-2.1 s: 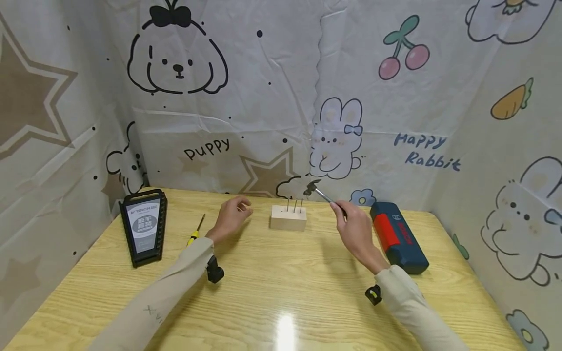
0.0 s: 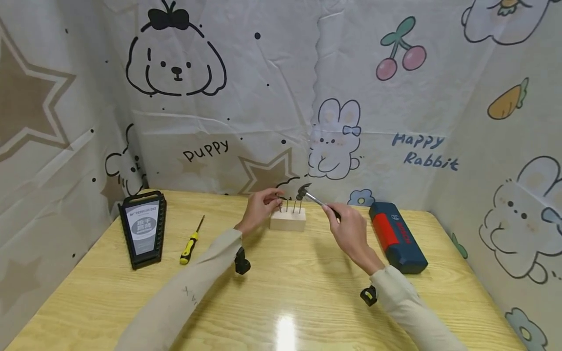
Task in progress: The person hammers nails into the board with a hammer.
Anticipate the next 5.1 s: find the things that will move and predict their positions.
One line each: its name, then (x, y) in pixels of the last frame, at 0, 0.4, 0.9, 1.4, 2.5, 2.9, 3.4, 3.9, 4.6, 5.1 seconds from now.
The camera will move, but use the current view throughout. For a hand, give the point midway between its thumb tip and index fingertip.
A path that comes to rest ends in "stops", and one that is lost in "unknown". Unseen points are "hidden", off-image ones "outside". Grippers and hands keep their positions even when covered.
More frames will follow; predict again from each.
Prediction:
claw hammer with black handle: (319, 203) (313, 202) (309, 201) (299, 197) (310, 190) (305, 200) (311, 191) (310, 183) (304, 200) (303, 200)
right hand: (321, 207) (315, 207) (310, 205) (303, 200) (313, 197) (309, 205) (313, 197) (310, 192) (307, 203) (306, 202)

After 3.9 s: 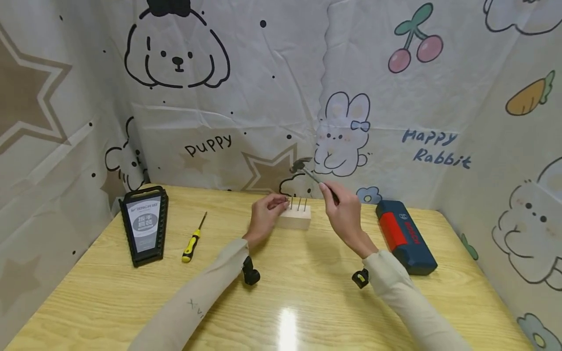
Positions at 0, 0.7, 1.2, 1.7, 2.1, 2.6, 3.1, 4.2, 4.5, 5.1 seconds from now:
claw hammer with black handle: (316, 180) (310, 198) (308, 198) (314, 189) (313, 191) (306, 196) (308, 191) (308, 199) (307, 199) (321, 199)
right hand: (316, 190) (313, 202) (311, 201) (315, 196) (314, 198) (309, 203) (310, 199) (312, 203) (311, 203) (323, 204)

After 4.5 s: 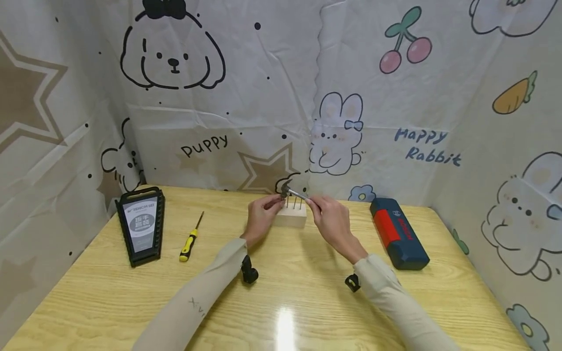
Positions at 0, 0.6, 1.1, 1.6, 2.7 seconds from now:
claw hammer with black handle: (303, 197) (316, 197) (326, 198) (334, 207) (325, 219)
right hand: (307, 201) (319, 202) (329, 205) (332, 214) (323, 221)

